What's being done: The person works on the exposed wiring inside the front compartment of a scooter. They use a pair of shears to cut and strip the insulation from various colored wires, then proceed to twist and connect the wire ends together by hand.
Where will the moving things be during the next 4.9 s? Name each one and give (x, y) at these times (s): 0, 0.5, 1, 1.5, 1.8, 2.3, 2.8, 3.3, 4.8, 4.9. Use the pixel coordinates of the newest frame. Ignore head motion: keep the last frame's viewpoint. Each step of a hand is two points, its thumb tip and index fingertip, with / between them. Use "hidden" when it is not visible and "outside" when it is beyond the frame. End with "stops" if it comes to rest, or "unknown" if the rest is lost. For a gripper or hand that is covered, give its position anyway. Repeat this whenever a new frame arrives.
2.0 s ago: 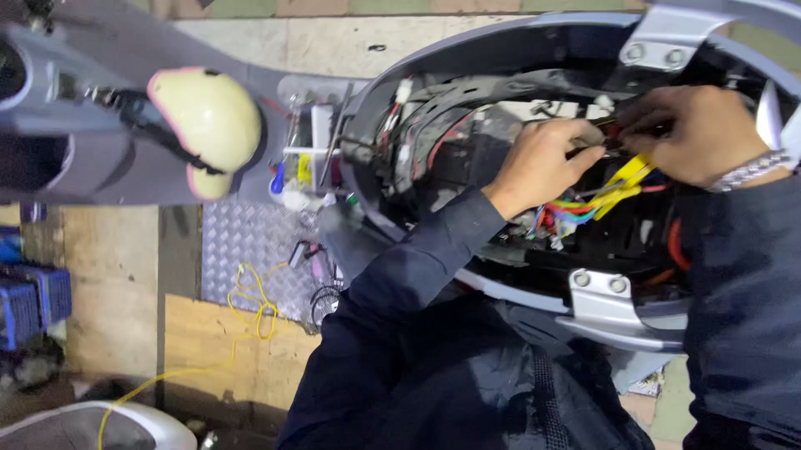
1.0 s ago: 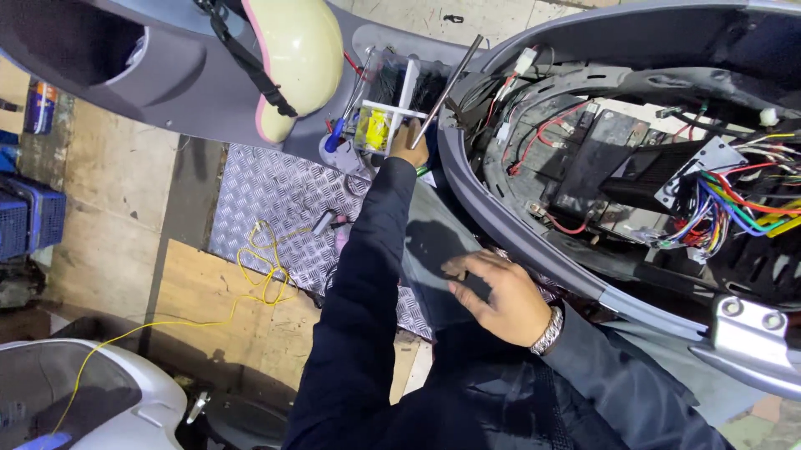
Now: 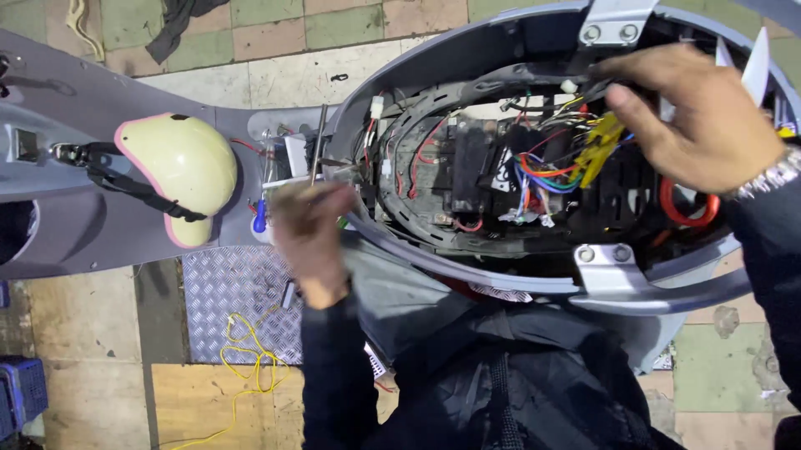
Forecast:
red lighter: hidden outside (629, 55) (620, 39) hidden hidden hidden hidden (536, 185) (536, 184)
black finned controller box: (498, 169) (513, 162) (528, 155) (477, 134) (462, 124) (458, 114) (454, 104) (461, 106) (492, 118) (493, 116)
left hand: (349, 196)/(305, 189) (574, 29)/outside (529, 171)/(536, 115) (495, 140)/(508, 112) (478, 167)/(504, 107) (474, 148)/(498, 97) (474, 131)/(495, 92) (480, 130)/(494, 83) (474, 147)/(508, 87) (474, 145)/(508, 84)
right hand: (611, 99)/(600, 72) outside (637, 38)/(612, 63) (627, 33)/(623, 35) (576, 108)/(593, 97) (569, 120)/(610, 102) (575, 130)/(623, 114) (551, 214)/(555, 241) (515, 170)/(526, 171) (518, 168)/(529, 172)

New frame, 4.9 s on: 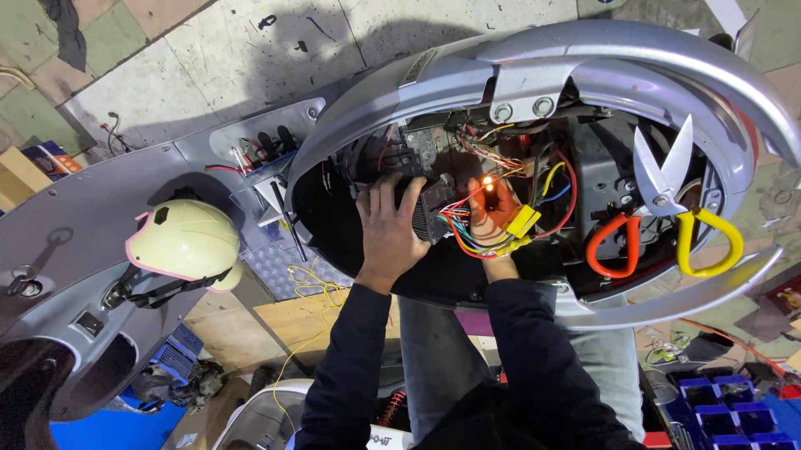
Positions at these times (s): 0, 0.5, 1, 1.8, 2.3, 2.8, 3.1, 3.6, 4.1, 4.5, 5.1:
red lighter: (491, 198) (494, 202) (495, 193) (489, 205) hidden hidden hidden (599, 349) (399, 299) hidden hidden
black finned controller box: (419, 206) (422, 207) (423, 207) (424, 206) (437, 216) (454, 213) (465, 212) (421, 173) stops
left hand: (411, 229)/(424, 174) (414, 232)/(424, 176) (416, 226)/(428, 176) (415, 230)/(427, 176) (452, 232)/(439, 188) (475, 254)/(452, 188) (478, 231)/(465, 187) (422, 265)/(420, 206) (424, 322)/(403, 291) (408, 198)/(405, 198) (468, 178)/(495, 153)
right hand: (470, 184)/(482, 183) (473, 180)/(484, 182) (476, 181)/(492, 178) (463, 187)/(472, 184) (489, 195)/(493, 206) (508, 201)/(509, 202) (526, 215)/(529, 206) (611, 333)/(586, 293) (397, 329)/(406, 274) (405, 338)/(402, 316) (526, 250)/(523, 238)

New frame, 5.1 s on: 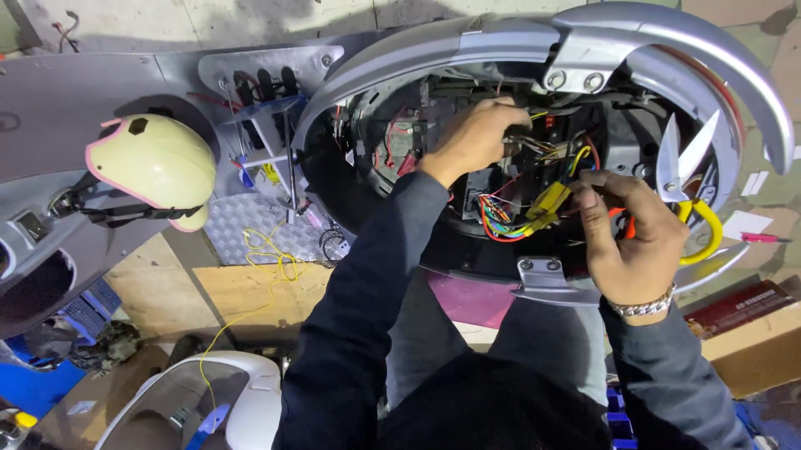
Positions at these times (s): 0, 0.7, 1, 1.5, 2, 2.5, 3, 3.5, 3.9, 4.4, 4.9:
shears with red and yellow handles: (671, 189) (671, 189) (671, 189) (671, 189) (671, 189) (671, 189) (671, 189) (671, 189) (666, 212) (595, 185) (595, 180)
thin wire bundle with white connector: (526, 141) (541, 103) (549, 101) (551, 93) (542, 99) (535, 110) (537, 103) (533, 105) (536, 107) stops
left hand: (499, 143)/(530, 124) (522, 83)/(509, 66) (568, 131)/(561, 116) (560, 124)/(558, 111) (546, 129)/(545, 118) (559, 130)/(552, 125) (566, 120)/(563, 109) (561, 117)/(561, 122) (568, 139)/(566, 117) (569, 144)/(571, 132) (570, 141)/(567, 131)
right hand: (585, 193)/(582, 184) (571, 131)/(569, 126) (570, 127)/(569, 126) (576, 116)/(576, 121) (576, 117)/(576, 116) (571, 115)/(577, 113) (576, 124)/(588, 120) (647, 232)/(711, 199) (641, 231)/(713, 197) (598, 203)/(633, 163) (602, 197)/(634, 157)

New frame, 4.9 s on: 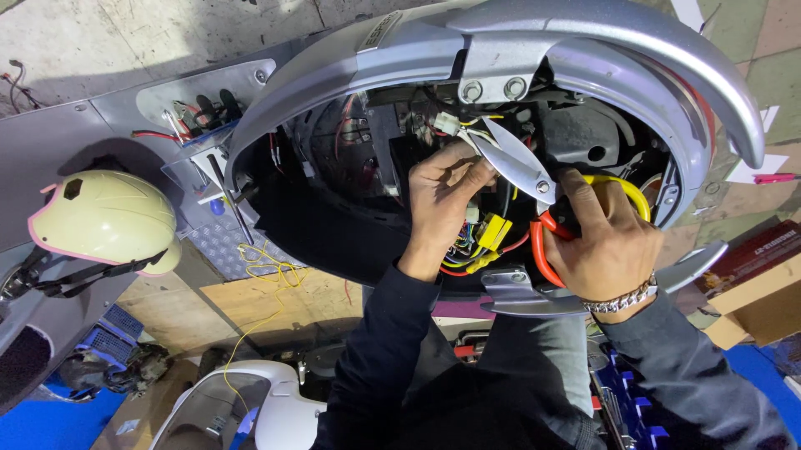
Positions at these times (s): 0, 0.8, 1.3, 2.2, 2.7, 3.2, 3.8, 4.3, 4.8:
shears with red and yellow handles: (543, 188) (543, 188) (543, 190) (542, 188) (541, 186) (588, 179) (534, 144) stops
thin wire bundle with white connector: (458, 129) (457, 130) (458, 133) (456, 132) (457, 130) (460, 140) (465, 148) stops
right hand: (543, 216)/(570, 169) (544, 216)/(565, 170) (543, 212)/(567, 170) (549, 217)/(563, 168) (560, 209)/(553, 171) (537, 198)/(567, 160) (499, 173)/(524, 143) (498, 175)/(518, 141) (499, 175)/(518, 141)

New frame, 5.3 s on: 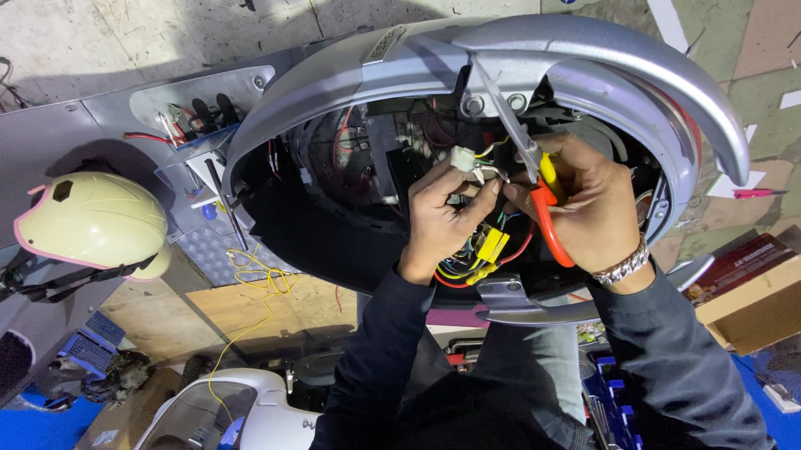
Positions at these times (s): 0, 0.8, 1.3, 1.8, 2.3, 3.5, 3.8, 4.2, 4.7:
shears with red and yellow handles: (532, 159) (524, 164) (522, 167) (513, 175) (585, 195) (567, 229) (539, 209) (512, 181) (540, 166)
thin wire bundle with white connector: (473, 165) (472, 159) (459, 156) (475, 188) (484, 195) (485, 195) (475, 203) (472, 205) (460, 172)
left hand: (495, 181)/(490, 180) (477, 169)/(474, 175) (462, 168)/(461, 158) (463, 188)/(471, 181) (479, 195)/(478, 184) (472, 199)/(476, 187) (467, 201)/(468, 194) (471, 209)/(476, 198) (476, 185)/(472, 186)
right hand: (504, 191)/(521, 156) (505, 188)/(513, 165) (496, 193)/(510, 168) (491, 199)/(505, 171) (553, 233)/(583, 181) (545, 256)/(559, 224) (498, 234)/(520, 200) (492, 206)/(500, 171) (493, 191)/(515, 158)

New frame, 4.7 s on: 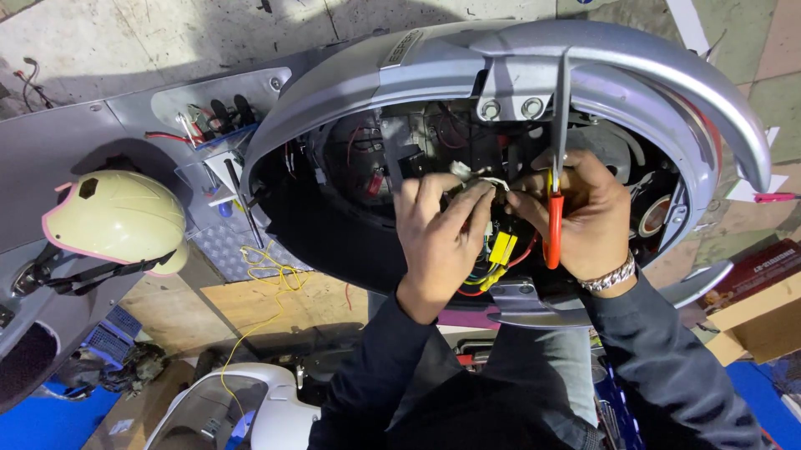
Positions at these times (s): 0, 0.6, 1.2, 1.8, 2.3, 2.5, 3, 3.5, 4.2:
shears with red and yellow handles: (556, 172) (538, 189) (521, 190) (538, 195) (516, 195) (519, 196) (514, 195) (565, 162) (580, 175)
thin wire bundle with white connector: (476, 177) (481, 176) (476, 173) (478, 168) (478, 162) (479, 159) (479, 154) (491, 162) (494, 171)
left hand: (492, 191)/(487, 192) (502, 198)/(501, 190) (489, 200)/(491, 195) (498, 194)/(495, 187) (493, 205)/(494, 190) (492, 208)/(492, 191) (488, 210)/(492, 184) (496, 194)/(503, 192) (487, 188)/(501, 157)
right hand: (509, 197)/(531, 165) (509, 205)/(524, 178) (504, 205)/(512, 182) (501, 201)/(519, 180) (522, 217)/(513, 183) (537, 220)/(520, 184) (518, 217)/(511, 179) (518, 193)/(541, 170) (512, 206)/(545, 175)

